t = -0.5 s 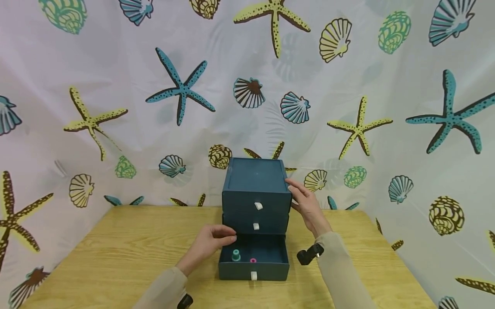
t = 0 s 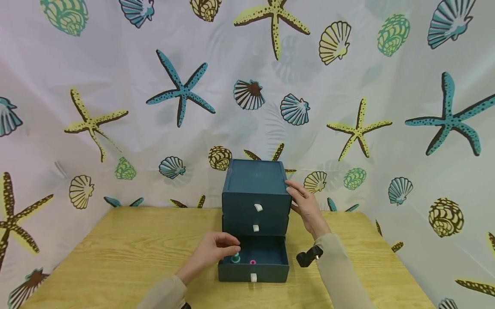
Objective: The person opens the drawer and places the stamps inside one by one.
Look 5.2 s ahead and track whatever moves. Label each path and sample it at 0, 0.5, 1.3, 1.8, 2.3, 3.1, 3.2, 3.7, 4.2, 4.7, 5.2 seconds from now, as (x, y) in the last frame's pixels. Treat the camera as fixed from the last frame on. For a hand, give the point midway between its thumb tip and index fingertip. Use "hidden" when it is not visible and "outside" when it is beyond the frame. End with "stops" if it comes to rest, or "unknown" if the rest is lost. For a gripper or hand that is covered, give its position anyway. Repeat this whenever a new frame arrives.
dark blue drawer with white pull tab: (257, 270) (257, 270) (257, 270) (257, 270) (260, 270) (260, 265) (260, 263) (261, 256) (261, 252) (261, 249) (261, 244)
left hand: (228, 236) (233, 243) (236, 250) (240, 257) (241, 263) (243, 261) (242, 259) (239, 251) (241, 246) (242, 241) (242, 237)

